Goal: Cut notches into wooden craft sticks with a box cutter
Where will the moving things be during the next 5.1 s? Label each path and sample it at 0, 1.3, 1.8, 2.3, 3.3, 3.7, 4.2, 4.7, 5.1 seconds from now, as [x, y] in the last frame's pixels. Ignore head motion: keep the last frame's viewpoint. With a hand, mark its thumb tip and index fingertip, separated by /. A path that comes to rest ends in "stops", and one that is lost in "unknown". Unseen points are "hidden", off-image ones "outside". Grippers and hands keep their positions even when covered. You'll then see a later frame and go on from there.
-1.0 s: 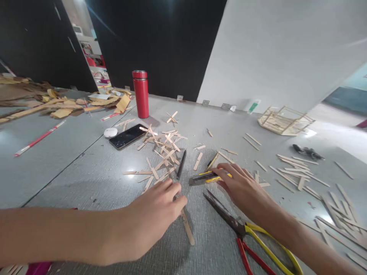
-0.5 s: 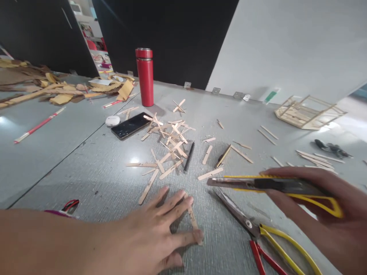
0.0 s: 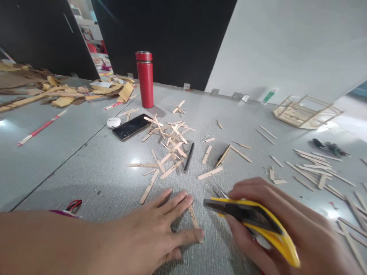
yellow box cutter: [255, 220] [260, 230] [261, 234] [262, 238] [254, 247] [263, 235] [263, 237] [257, 246] [268, 242]
wooden craft stick: [195, 222] [197, 215] [196, 215] [197, 215] [196, 215] [197, 214] [197, 215] [197, 216] [191, 223]
left hand: [184, 254]/[205, 231] [188, 244]/[211, 228] [186, 241]/[204, 224] [172, 236]/[206, 223] [171, 233]/[205, 223] [168, 242]/[205, 221] [171, 238]/[207, 219] [169, 237]/[203, 225] [170, 213]/[176, 217]
right hand: [231, 220]/[229, 206] [200, 201]/[208, 216] unknown

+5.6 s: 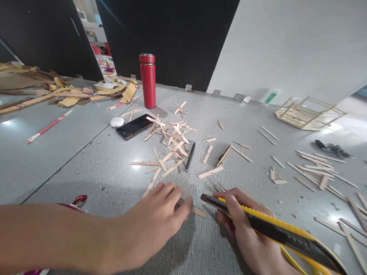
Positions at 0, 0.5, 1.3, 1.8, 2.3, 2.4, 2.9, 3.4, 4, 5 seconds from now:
yellow box cutter: [270, 228] [261, 233] [252, 241] [257, 237] [262, 232] [263, 233] [255, 211] [262, 213] [270, 215] hidden
wooden craft stick: [194, 209] [198, 212] [198, 212] [197, 211] [198, 211] [198, 211] [197, 210] [196, 209] [201, 225] [201, 214]
left hand: [169, 222]/[187, 203] [148, 257]/[201, 219] [168, 233]/[208, 219] [184, 236]/[207, 219] [181, 232]/[208, 220] [180, 233]/[206, 221] [182, 230]/[206, 222] [170, 206]/[181, 208] [197, 248]/[202, 219] [192, 241]/[209, 221]
right hand: [223, 197]/[217, 207] [216, 201]/[209, 207] [210, 206]/[201, 212] unknown

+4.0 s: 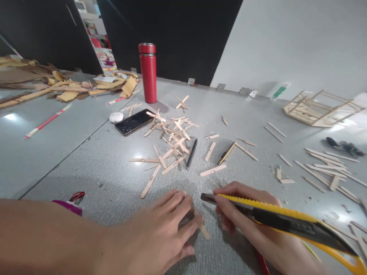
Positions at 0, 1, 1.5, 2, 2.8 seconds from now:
yellow box cutter: [278, 219] hidden hidden [269, 236] [276, 238]
wooden craft stick: [201, 225] [202, 214] [202, 217] [200, 210] [187, 225]
left hand: [197, 250]/[203, 219] [192, 242]/[211, 222] [190, 239]/[213, 219] [194, 238]/[212, 212] [180, 228]/[184, 229]

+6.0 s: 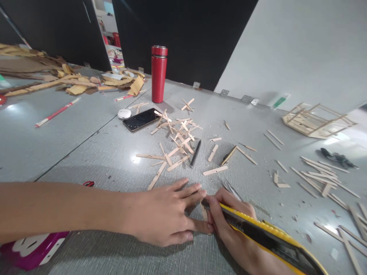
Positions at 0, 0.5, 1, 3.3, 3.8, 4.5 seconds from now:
yellow box cutter: [267, 237] [265, 240] [273, 234] [280, 233] [232, 230] [254, 228]
wooden craft stick: [205, 214] [205, 213] [204, 213] [202, 212] [205, 199] [214, 221]
left hand: [195, 238]/[215, 227] [193, 235]/[203, 224] [195, 235]/[216, 224] [190, 226]/[210, 222] [192, 196]/[190, 202] [207, 223]/[206, 233]
right hand: [209, 198]/[216, 219] [209, 201]/[220, 225] [212, 195]/[222, 219] [216, 191]/[222, 214] [230, 193]/[212, 178] [219, 227]/[212, 228]

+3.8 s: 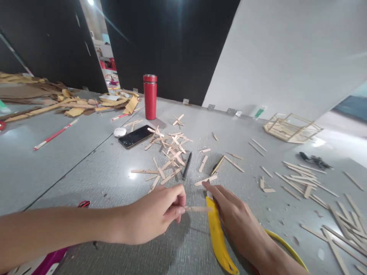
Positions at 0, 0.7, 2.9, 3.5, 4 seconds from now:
yellow box cutter: [218, 235] [223, 226] stops
wooden craft stick: [195, 209] [202, 228] [204, 226] [195, 215] [181, 221]
left hand: [183, 207]/[182, 213] [195, 230]/[194, 241] [202, 215]/[194, 228] [196, 199]/[180, 204] [197, 209]/[189, 220]
right hand: [219, 201]/[202, 187] [206, 234]/[201, 235] [214, 207]/[207, 223] [246, 207]/[240, 218] [217, 166]/[219, 169]

